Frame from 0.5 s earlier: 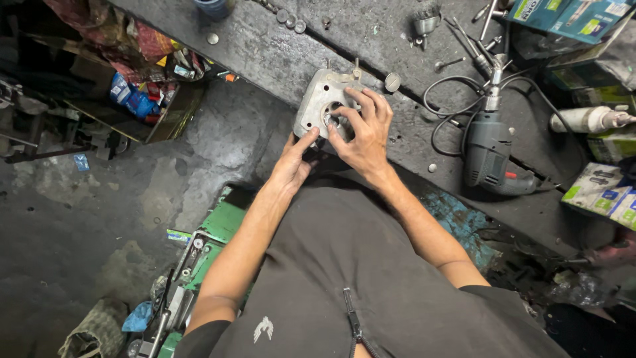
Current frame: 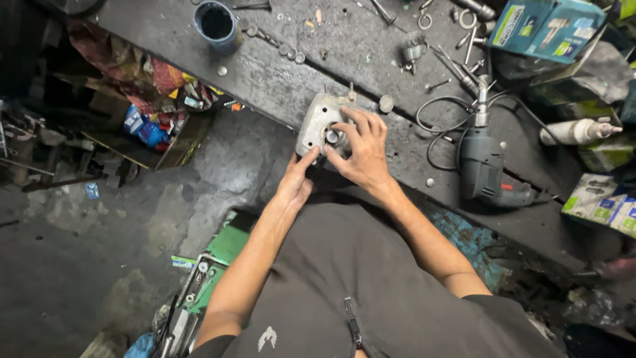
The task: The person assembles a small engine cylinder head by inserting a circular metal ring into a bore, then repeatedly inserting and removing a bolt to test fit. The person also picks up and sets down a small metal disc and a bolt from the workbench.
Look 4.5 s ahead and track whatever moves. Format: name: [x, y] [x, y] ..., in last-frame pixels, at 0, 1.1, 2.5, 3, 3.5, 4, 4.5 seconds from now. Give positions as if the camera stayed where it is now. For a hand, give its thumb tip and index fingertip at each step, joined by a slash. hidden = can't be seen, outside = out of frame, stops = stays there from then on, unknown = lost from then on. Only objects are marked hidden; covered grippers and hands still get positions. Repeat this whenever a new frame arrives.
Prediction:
right hand: [327, 148]/[335, 128] [336, 137]/[340, 132] [332, 153]/[343, 125] [330, 151]/[334, 133] [330, 149]/[335, 136] [331, 150]/[337, 133] [396, 107]/[406, 93]

